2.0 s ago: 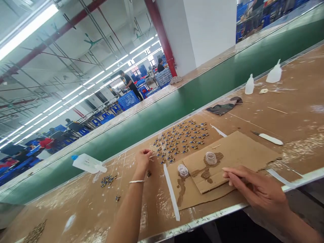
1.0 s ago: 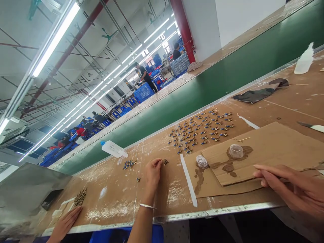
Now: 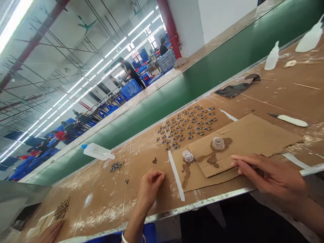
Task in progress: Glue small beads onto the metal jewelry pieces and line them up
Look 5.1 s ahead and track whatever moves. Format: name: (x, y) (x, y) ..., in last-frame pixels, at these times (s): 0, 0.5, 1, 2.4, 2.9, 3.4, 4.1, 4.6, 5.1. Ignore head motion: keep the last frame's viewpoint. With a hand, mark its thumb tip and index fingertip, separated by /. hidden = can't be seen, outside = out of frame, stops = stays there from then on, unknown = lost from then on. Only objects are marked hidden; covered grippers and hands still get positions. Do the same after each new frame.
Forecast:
small metal jewelry piece with blue beads: hidden hidden hidden hidden (126, 166) (126, 162) (180, 156) (215, 136) (220, 133)
tiny dark ring bead: (165, 175) (167, 181) (169, 182) (166, 181) stops
left hand: (163, 174)/(165, 178) (162, 184)/(166, 183) (165, 190)/(169, 183) (127, 162)/(124, 161) (128, 164)/(126, 163) (125, 158)/(125, 159) (182, 157)/(175, 155) (219, 137)/(211, 138) (221, 134)/(216, 137)

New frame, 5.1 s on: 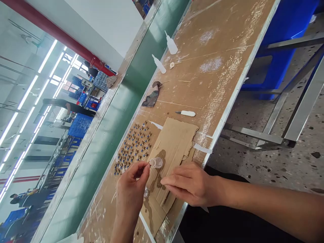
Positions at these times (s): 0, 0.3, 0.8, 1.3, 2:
small metal jewelry piece with blue beads: (150, 164) (150, 164) (151, 164) (127, 206) (135, 240)
left hand: (149, 167)/(150, 168) (150, 166)/(150, 168) (151, 166)/(152, 169) (128, 211)/(125, 210) (134, 240)/outside
right hand: (170, 187)/(164, 184) (169, 186)/(163, 184) (169, 186)/(163, 183) (171, 187)/(164, 185) (170, 189)/(159, 191)

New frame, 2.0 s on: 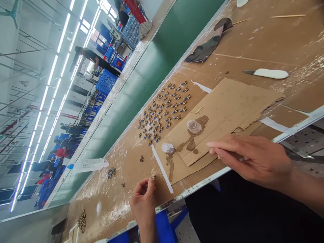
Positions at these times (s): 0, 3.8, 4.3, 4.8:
small metal jewelry piece with blue beads: (152, 178) (193, 217) (194, 218) (194, 211)
right hand: (219, 148)/(208, 146) (201, 221)/(195, 218) (201, 223)/(194, 220) (201, 217)/(194, 213)

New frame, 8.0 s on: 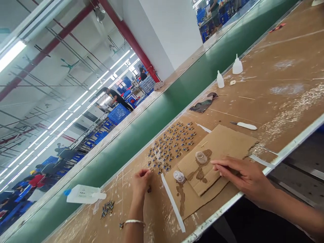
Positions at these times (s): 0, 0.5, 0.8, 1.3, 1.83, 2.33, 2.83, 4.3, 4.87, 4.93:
small metal jewelry piece with blue beads: hidden hidden hidden hidden hidden hidden hidden (109, 214) (100, 225) (99, 227)
tiny dark ring bead: hidden (149, 190) (149, 192) (149, 192) (164, 214) (166, 213) (165, 212) stops
left hand: (151, 170)/(150, 174) (146, 189)/(147, 191) (146, 194)/(150, 193) (147, 194)/(151, 195) (157, 227)/(163, 216) (160, 230)/(167, 215) (160, 230)/(166, 214) (114, 213)/(111, 211) unknown
right hand: (219, 168)/(211, 164) (219, 172)/(213, 166) stops

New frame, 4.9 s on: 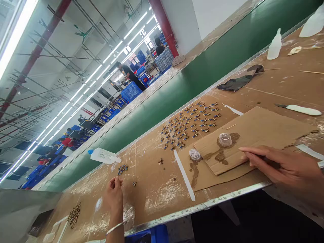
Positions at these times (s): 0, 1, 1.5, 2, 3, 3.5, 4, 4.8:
small metal jewelry piece with blue beads: (115, 180) (191, 155) (209, 132) (216, 132) (185, 156) (170, 179) (171, 177) (172, 177)
left hand: (118, 176)/(120, 178) (206, 152)/(193, 150) (228, 129)/(216, 130) (234, 128)/(224, 130) (199, 156)/(188, 155) (175, 178)/(170, 180) (175, 175)/(171, 179) (180, 173)/(174, 179)
right hand: (250, 154)/(241, 149) (268, 146)/(255, 142) (271, 141)/(255, 140) (272, 141)/(255, 139) (277, 142)/(261, 138) (262, 148)/(253, 143) stops

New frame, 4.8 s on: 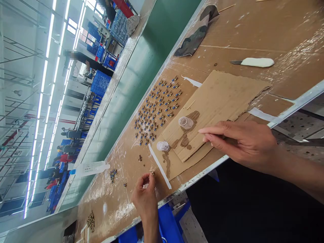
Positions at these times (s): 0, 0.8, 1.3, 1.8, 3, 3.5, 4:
small metal jewelry piece with blue beads: (152, 173) (187, 201) (195, 202) hidden (137, 147) stops
tiny dark ring bead: hidden hidden hidden hidden (138, 164) (141, 170) (150, 178)
right hand: (209, 135)/(201, 134) (194, 209)/(188, 204) (198, 215)/(192, 212) (196, 189)/(185, 189) (203, 149)/(194, 143) (198, 156)/(192, 149) (199, 152)/(192, 147)

